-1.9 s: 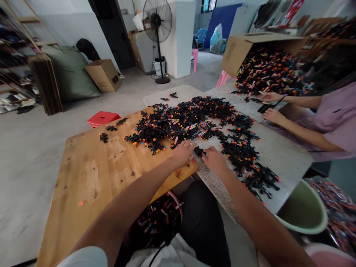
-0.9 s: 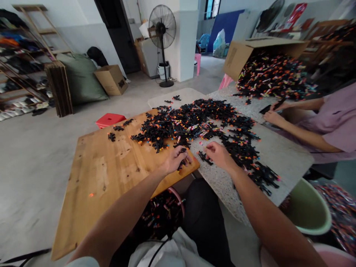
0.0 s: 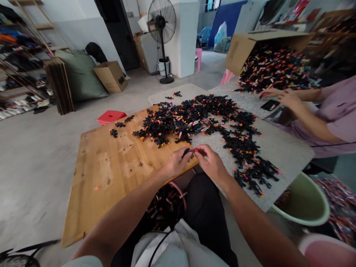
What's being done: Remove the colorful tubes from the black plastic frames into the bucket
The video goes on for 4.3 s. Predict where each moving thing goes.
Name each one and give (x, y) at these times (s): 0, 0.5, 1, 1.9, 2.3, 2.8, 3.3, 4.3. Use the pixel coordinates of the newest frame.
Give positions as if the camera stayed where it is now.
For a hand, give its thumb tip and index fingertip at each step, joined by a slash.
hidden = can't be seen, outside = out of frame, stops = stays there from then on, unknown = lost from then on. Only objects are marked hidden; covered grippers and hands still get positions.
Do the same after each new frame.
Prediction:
black plastic toy gun frame: (187, 152) (192, 157) (193, 159) hidden hidden hidden hidden hidden
black plastic toy gun frame: (207, 151) (207, 151) (207, 151) (207, 151) (200, 149) (184, 143) (191, 149) (189, 159)
pink-tipped tube: (196, 151) (197, 156) (197, 159) hidden hidden hidden hidden hidden
pink-tipped tube: hidden hidden hidden hidden hidden hidden (201, 149) (196, 156)
left hand: (192, 153)/(195, 152) (196, 161)/(197, 160) (198, 163)/(194, 163) (192, 179)/(195, 175) (196, 151)/(197, 150) (185, 146)/(186, 145) (193, 154)/(192, 150) (193, 161)/(192, 158)
right hand: (197, 153)/(194, 150) (198, 156)/(193, 156) (200, 160)/(193, 158) (211, 156)/(210, 155) (204, 146)/(203, 147) (203, 133)/(203, 132) (200, 148)/(199, 142) (196, 155)/(195, 158)

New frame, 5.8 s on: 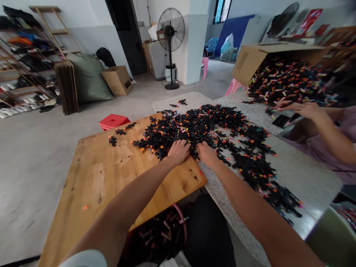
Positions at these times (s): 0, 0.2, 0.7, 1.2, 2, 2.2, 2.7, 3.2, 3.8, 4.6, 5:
black plastic toy gun frame: hidden (182, 152) (178, 165) (183, 172) (181, 178) (180, 179) (180, 179) (180, 176) (179, 179) hidden hidden
pink-tipped tube: hidden hidden (197, 165) (190, 169) (187, 174) (187, 174) (187, 175) (188, 174) (186, 176) hidden hidden
pink-tipped tube: hidden hidden hidden hidden hidden hidden hidden hidden hidden (212, 155) (197, 172)
left hand: (188, 152)/(189, 148) (183, 156)/(184, 149) (180, 168)/(183, 162) (186, 177)/(186, 170) (185, 182)/(186, 175) (186, 182)/(185, 176) (185, 182)/(186, 177) (184, 181)/(184, 177) (185, 181)/(184, 178) (181, 168)/(181, 167) (181, 161)/(182, 157)
right hand: (199, 150)/(197, 149) (201, 150)/(202, 149) (197, 159)/(195, 157) (191, 170)/(189, 167) (189, 172)/(187, 170) (188, 173)/(187, 170) (188, 175)/(188, 173) (188, 176)/(187, 173) (188, 177)/(187, 175) (212, 157)/(213, 155) (196, 173)/(196, 173)

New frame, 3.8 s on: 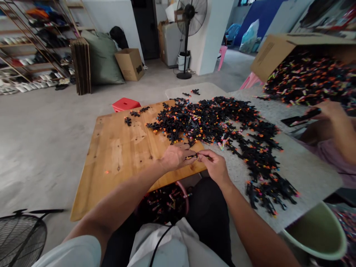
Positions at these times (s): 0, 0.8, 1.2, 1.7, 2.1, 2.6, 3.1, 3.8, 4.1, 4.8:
pink-tipped tube: hidden (221, 143) (206, 155) (201, 153) (202, 153) (201, 154) (197, 157) hidden hidden hidden
pink-tipped tube: hidden hidden hidden hidden hidden hidden hidden (188, 137) (190, 145) hidden
left hand: (197, 158)/(195, 157) (192, 149)/(191, 148) (193, 143)/(193, 141) (196, 141)/(192, 140) (196, 141)/(192, 140) (196, 142)/(191, 141) (194, 145)/(189, 145) (180, 154)/(182, 152) (182, 142)/(182, 138) (172, 131)/(176, 138)
right hand: (200, 155)/(198, 154) (220, 145)/(221, 143) (205, 155)/(205, 156) (202, 154)/(200, 155) (203, 153)/(201, 154) (201, 155)/(200, 155) (195, 159)/(194, 160) (191, 138)/(190, 136) (191, 146)/(191, 146) unknown

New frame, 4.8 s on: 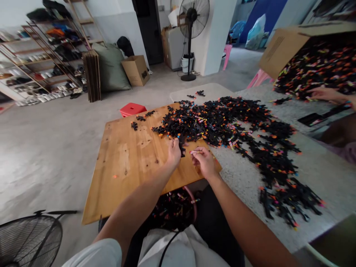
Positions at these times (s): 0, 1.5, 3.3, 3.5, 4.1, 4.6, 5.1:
black plastic toy gun frame: hidden (204, 153) (190, 177) (189, 179) (187, 184) (186, 190) (187, 176)
pink-tipped tube: hidden hidden (216, 156) (209, 159) (211, 159) (211, 170) (200, 182)
left hand: (177, 135)/(181, 142) (175, 140)/(177, 145) (199, 157)/(205, 155) (191, 153)/(197, 151) (187, 199)/(191, 191) (188, 186)/(190, 182) (180, 168)/(184, 167)

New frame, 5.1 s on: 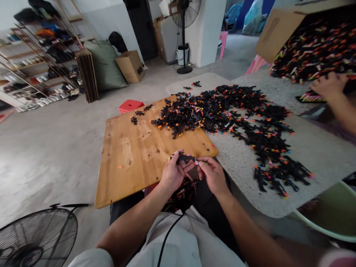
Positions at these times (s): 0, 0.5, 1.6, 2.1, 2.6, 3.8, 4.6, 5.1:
black plastic toy gun frame: hidden hidden hidden hidden (184, 132) (182, 140) hidden hidden
pink-tipped tube: hidden hidden hidden hidden (197, 137) (187, 149) hidden hidden
left hand: (178, 152)/(182, 151) (178, 152)/(182, 152) (185, 170)/(188, 168) (197, 127)/(196, 125) (186, 124)/(186, 127) unknown
right hand: (199, 162)/(197, 162) (201, 161)/(200, 162) (210, 132)/(207, 133) (209, 129)/(207, 128) (198, 138)/(196, 139) (187, 151)/(184, 152) (196, 134)/(195, 133) (195, 138)/(193, 135)

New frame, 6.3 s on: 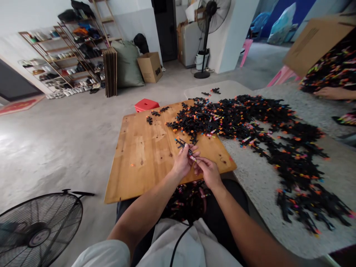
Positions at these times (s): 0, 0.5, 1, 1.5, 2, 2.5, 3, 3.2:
black plastic toy gun frame: (185, 147) (185, 147) (178, 153) hidden hidden hidden hidden hidden
black plastic toy gun frame: hidden hidden hidden (194, 139) (196, 146) (192, 158) (196, 162) (196, 162)
pink-tipped tube: hidden hidden hidden (209, 134) (206, 148) (200, 157) (204, 159) (204, 160)
left hand: (187, 144)/(191, 146) (188, 144)/(191, 148) (187, 152)/(189, 159) (193, 157)/(193, 158) (199, 151)/(197, 146) (198, 163)/(198, 159) (200, 166)/(201, 163) (200, 165)/(200, 163)
right hand: (196, 160)/(193, 160) (198, 159)/(194, 159) (199, 161)/(196, 165) (209, 137)/(208, 135) (206, 148)/(207, 148) (202, 157)/(199, 156) (205, 159)/(204, 164) (204, 159)/(206, 167)

